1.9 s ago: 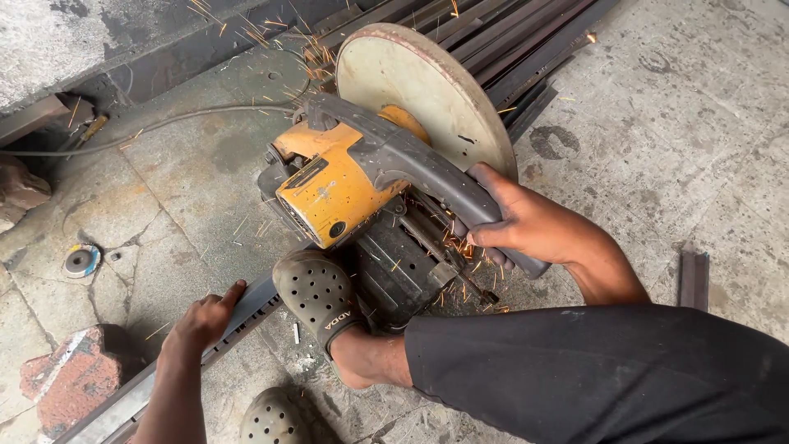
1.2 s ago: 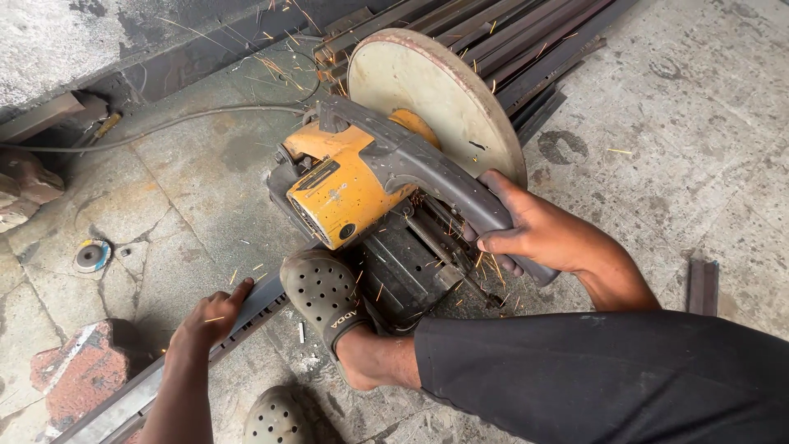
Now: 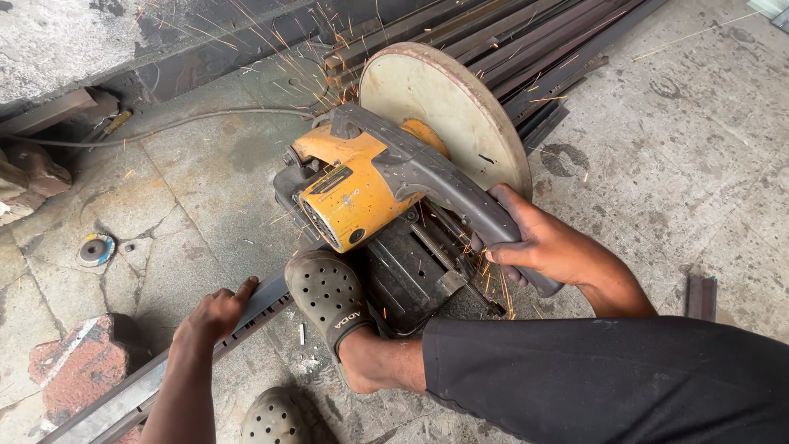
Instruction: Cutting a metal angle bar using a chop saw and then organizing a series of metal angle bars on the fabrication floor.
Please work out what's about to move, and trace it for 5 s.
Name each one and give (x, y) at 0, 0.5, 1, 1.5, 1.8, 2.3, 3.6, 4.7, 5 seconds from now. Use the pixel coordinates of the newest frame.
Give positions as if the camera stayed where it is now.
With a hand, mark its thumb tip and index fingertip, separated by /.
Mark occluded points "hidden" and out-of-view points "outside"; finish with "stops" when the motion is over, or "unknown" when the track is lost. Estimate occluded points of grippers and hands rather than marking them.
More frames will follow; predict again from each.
yellow chop saw: (392, 176) (391, 179) (390, 180) (394, 173) (350, 61) stops
blue-grey steel angle bar: (191, 348) (193, 348) (191, 345) (193, 335) (247, 292) (251, 289) (372, 308) (393, 321) (403, 324)
left hand: (250, 281)/(234, 297) (251, 283)/(244, 288) (242, 293)/(255, 281) (250, 277)/(232, 290) (269, 305)/(247, 281) (260, 297)/(250, 272) (382, 351)/(345, 319) (418, 347)/(400, 307) (413, 370)/(385, 327)
right hand: (493, 255)/(496, 184) (495, 255)/(496, 191) (489, 261)/(487, 194) (485, 254)/(494, 193) (487, 246)/(508, 176) (448, 271)/(461, 211) (393, 226)/(378, 219) (411, 224)/(401, 219) (434, 255)/(425, 246)

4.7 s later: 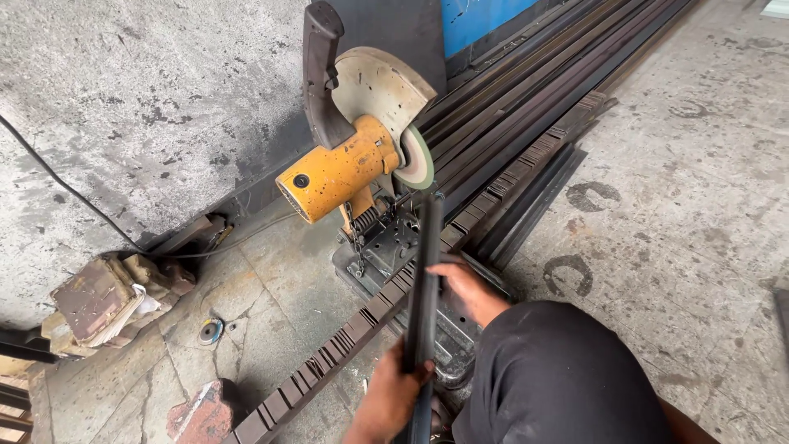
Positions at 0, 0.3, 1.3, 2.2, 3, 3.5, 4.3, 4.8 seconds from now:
blue-grey steel angle bar: (419, 352) (438, 361) (310, 327) (555, 241) outside outside outside outside
nested stack of dark angle bars: (783, 321) (783, 321) (783, 321) (783, 321) (783, 321) outside outside outside
left hand: (431, 364)/(418, 335) (447, 400)/(422, 365) (301, 376)/(284, 356) (562, 254)/(577, 246) (787, 424)/outside outside (780, 436)/outside outside
right hand: (430, 269)/(422, 266) (459, 295)/(454, 289) (357, 277)/(363, 256) outside outside outside outside outside

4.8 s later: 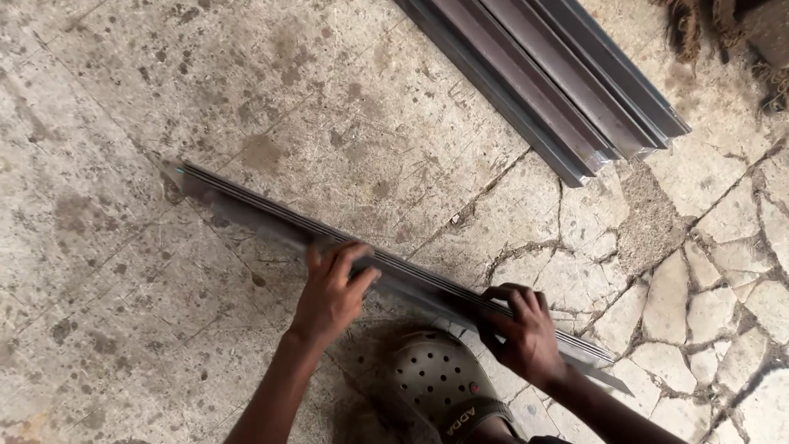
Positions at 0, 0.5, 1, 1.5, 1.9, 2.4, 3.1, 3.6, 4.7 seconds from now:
blue-grey steel angle bar: (413, 292) (406, 288) (364, 127) (351, 33) (333, 52) (330, 23) outside outside (361, 0)
nested stack of dark angle bars: (401, 268) (395, 272) (361, 130) (341, 70) (332, 89) (387, 95) (340, 17) outside (366, 6)
left hand: (365, 277)/(376, 275) (362, 260)/(369, 245) (318, 91)/(317, 78) (279, 14)/outside (261, 27)/(290, 13) (261, 15)/(295, 10) outside outside outside
right hand: (485, 332)/(476, 309) (480, 318)/(472, 297) (426, 173)/(419, 159) (396, 84)/(397, 76) (407, 108)/(399, 91) (411, 107)/(402, 78) (432, 39)/(431, 17) (399, 20)/(406, 15) (431, 82)/(440, 67)

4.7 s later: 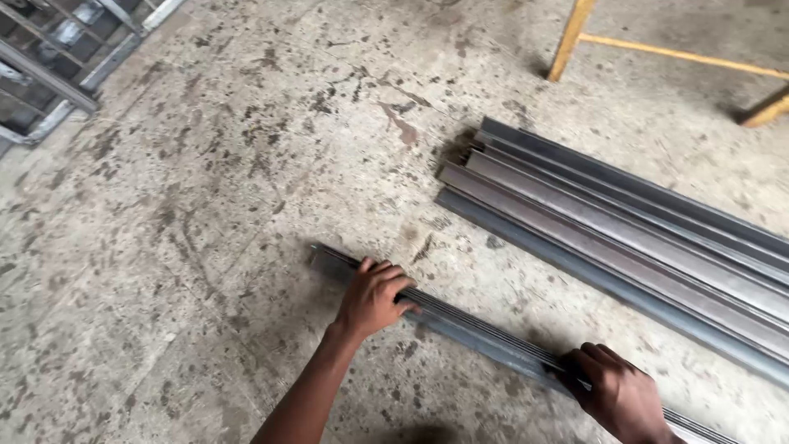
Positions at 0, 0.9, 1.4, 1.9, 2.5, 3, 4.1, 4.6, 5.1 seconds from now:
blue-grey steel angle bar: (493, 348) (546, 429) (546, 429) (546, 429) (546, 429) (546, 429) hidden hidden hidden
nested stack of dark angle bars: (493, 332) (536, 416) stops
brown steel angle bars: (623, 269) (623, 269) (593, 325) (598, 340) (583, 344) (597, 346) (590, 335) stops
reddish steel angle bar: (641, 244) (641, 244) (641, 244) (641, 244) (641, 244) (641, 244) (664, 274) (663, 283) (663, 258)
left hand: (420, 308)/(411, 281) (490, 317)/(493, 275) (527, 283)/(514, 250) (521, 299)/(521, 264) (507, 320)/(513, 289) (517, 307)/(530, 261) (525, 238)/(539, 197) (518, 225)/(541, 191) (537, 264)/(535, 216)
right hand: (559, 375)/(564, 353) (668, 380)/(709, 341) (686, 378)/(693, 381) (677, 405)/(716, 375) (659, 417)/(693, 389) (655, 400)/(695, 363) (715, 340)/(763, 317) (729, 346)/(740, 298) (701, 366)/(755, 340)

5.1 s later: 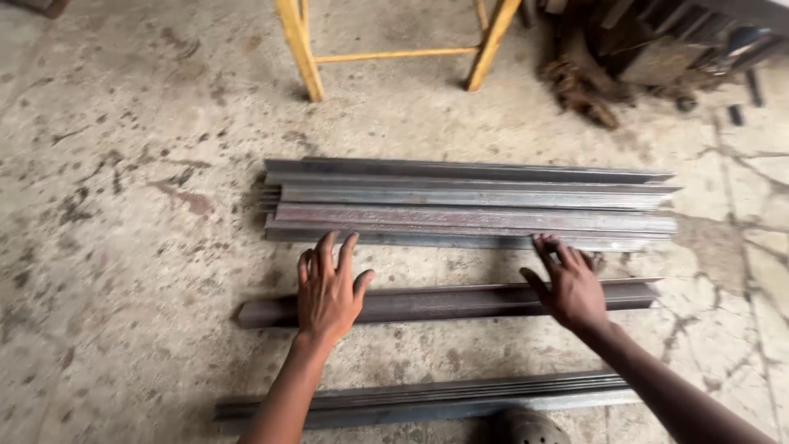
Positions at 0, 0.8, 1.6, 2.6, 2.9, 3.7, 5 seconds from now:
brown steel angle bars: (450, 302) (450, 302) (450, 302) (450, 302) (450, 302) (450, 302) (414, 352)
blue steel angle bar: (462, 239) (462, 239) (462, 239) (457, 225) (470, 247) (456, 267) (445, 326)
left hand: (375, 273)/(350, 235) (335, 256)/(304, 225) (249, 248)/(208, 215) (272, 251)/(237, 209) (304, 271)/(282, 240) (360, 275)/(333, 250) (368, 323)/(356, 332)
right hand: (526, 273)/(540, 233) (520, 255)/(534, 218) (517, 219)/(507, 159) (519, 251)/(530, 216) (533, 268)/(541, 225) (504, 246)/(512, 235) (530, 304)/(534, 300)

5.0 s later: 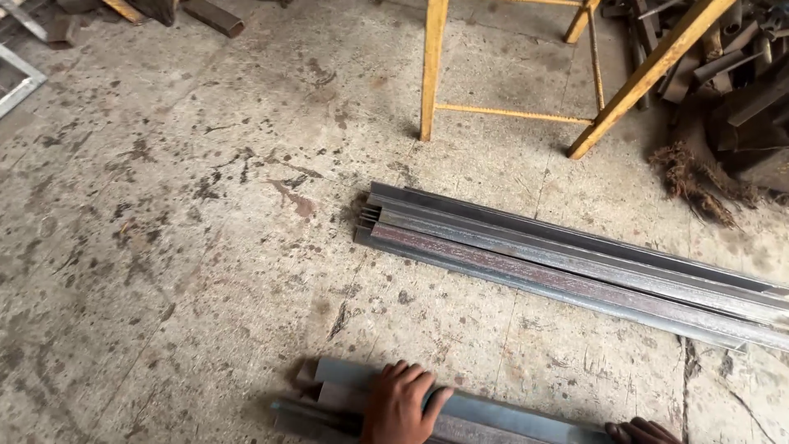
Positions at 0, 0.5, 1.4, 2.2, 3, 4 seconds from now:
brown steel angle bars: (481, 433) outside stops
blue steel angle bar: (518, 417) outside stops
grey steel angle bars: hidden (571, 310) (573, 354) (590, 397) stops
reddish steel angle bar: (561, 282) (561, 282) (561, 282) (597, 338) (585, 339) (584, 358)
left hand: (446, 386)/(428, 389) (482, 274)/(465, 259) (473, 323)/(463, 298) (481, 316)/(482, 293) (481, 308)/(483, 293) (505, 322)/(485, 288)
right hand: (608, 424)/(611, 421) (655, 316)/(654, 313) (612, 376)/(626, 340) (659, 368)/(660, 349) (653, 361)/(629, 348) (622, 355)/(635, 344)

